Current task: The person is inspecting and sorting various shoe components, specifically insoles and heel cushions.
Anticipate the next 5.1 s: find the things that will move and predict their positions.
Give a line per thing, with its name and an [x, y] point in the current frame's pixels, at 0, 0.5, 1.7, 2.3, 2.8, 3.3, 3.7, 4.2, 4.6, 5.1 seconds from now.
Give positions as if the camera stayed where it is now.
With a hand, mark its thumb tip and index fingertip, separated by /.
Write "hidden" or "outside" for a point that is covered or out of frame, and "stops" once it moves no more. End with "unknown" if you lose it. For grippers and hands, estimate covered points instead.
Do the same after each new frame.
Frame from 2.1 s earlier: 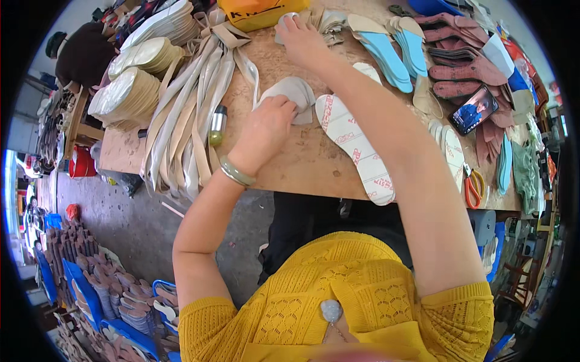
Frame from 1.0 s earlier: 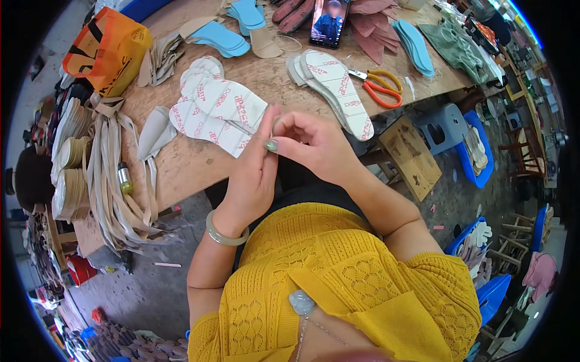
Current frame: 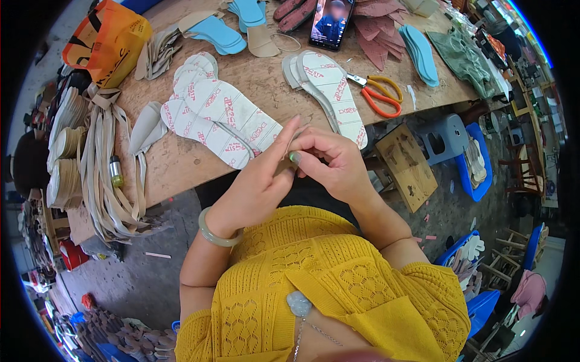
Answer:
grey fabric cushion pad: [292, 147] [283, 139] [286, 153] [287, 138] [287, 131] [290, 132] [291, 136] [281, 139] [285, 135] [286, 138]
left hand: [283, 172]/[293, 120] [274, 143]/[289, 121] [280, 153]/[286, 122] [267, 143]/[267, 121] [271, 153]/[274, 129] [273, 155]/[279, 130] [281, 159]/[283, 134] [268, 151]/[271, 134] [273, 155]/[272, 132] [275, 162]/[269, 131]
right hand: [298, 157]/[290, 154] [291, 150]/[287, 145] [299, 144]/[289, 137] [302, 136]/[301, 125] [285, 145]/[278, 135] [285, 147]/[282, 142] [288, 150]/[285, 145] [287, 158]/[284, 153] [288, 159]/[284, 148] [288, 154]/[289, 151]

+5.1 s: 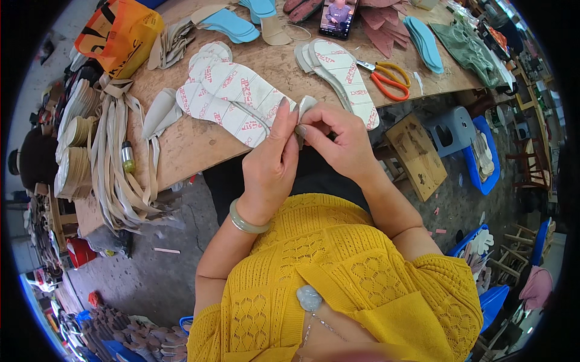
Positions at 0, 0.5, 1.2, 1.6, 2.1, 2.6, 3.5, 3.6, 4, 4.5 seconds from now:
grey fabric cushion pad: [304, 112] [299, 125] [284, 135] [261, 130] [232, 129] [241, 133] [269, 78] [268, 76] [268, 79] [268, 83]
white insole with red print: [248, 91] [248, 91] [248, 91] [248, 91] [241, 86] [221, 73] [324, 82] [316, 95] [310, 96] [308, 95]
clear plastic backing film: hidden hidden [295, 149] [324, 140] hidden hidden hidden hidden hidden hidden
left hand: [293, 135]/[288, 102] [290, 133]/[292, 127] [274, 119]/[291, 107] [233, 116]/[256, 107] [212, 119]/[228, 110] [220, 121]/[236, 107] [245, 69]/[265, 49] [250, 69]/[271, 50] unknown
right hand: [305, 128]/[306, 126] [304, 139]/[307, 135] [311, 143]/[309, 140] [337, 139]/[345, 156] [263, 126]/[262, 84] [258, 125]/[242, 77] [334, 132]/[348, 96] [325, 144]/[337, 109] [322, 149]/[331, 113] [319, 148]/[327, 114]

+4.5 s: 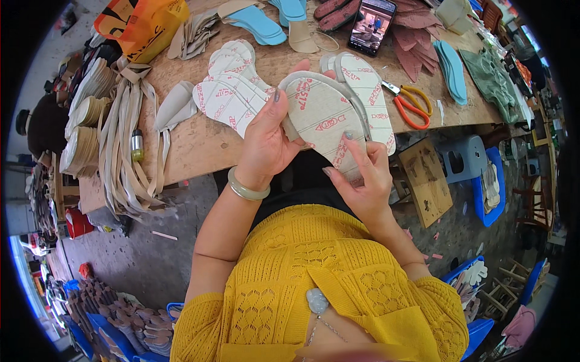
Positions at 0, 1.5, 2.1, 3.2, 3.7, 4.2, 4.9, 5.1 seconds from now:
grey fabric cushion pad: [290, 98] [287, 106] [284, 109] [287, 113] [296, 105] [307, 97] [297, 98] [304, 99]
white insole with red print: [330, 121] [330, 127] [318, 135] [327, 132] [320, 133] [317, 135] stops
left hand: [274, 84]/[308, 65] [255, 95]/[290, 72] [266, 95]/[297, 72] [267, 98]/[295, 79] unknown
right hand: [332, 169]/[346, 138] [323, 165]/[341, 126] [324, 172]/[336, 138] [326, 169]/[343, 133] [321, 173]/[335, 137] [321, 171]/[324, 137] [322, 171]/[324, 138] [323, 164]/[329, 131]

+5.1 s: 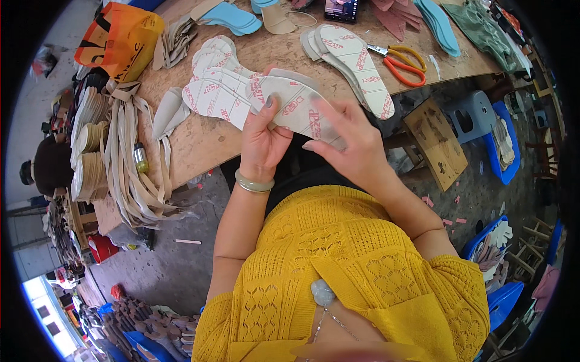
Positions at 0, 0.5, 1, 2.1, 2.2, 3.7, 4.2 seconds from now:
grey fabric cushion pad: [285, 76] [277, 78] [286, 78] [319, 43] stops
white insole with red print: [301, 109] [305, 116] [316, 114] [351, 59] [348, 57] [353, 62] [353, 62]
left hand: [273, 99]/[274, 73] [280, 103]/[239, 65] [250, 90]/[232, 68] [215, 96]/[197, 72] [205, 108]/[192, 86] [156, 64]/[154, 64] [164, 60]/[161, 58]
right hand: [319, 137]/[318, 102] [318, 101]/[312, 93] [323, 100]/[320, 91] [355, 87]/[358, 66] [353, 86]/[357, 65] [264, 140]/[246, 124] [269, 138]/[260, 127]

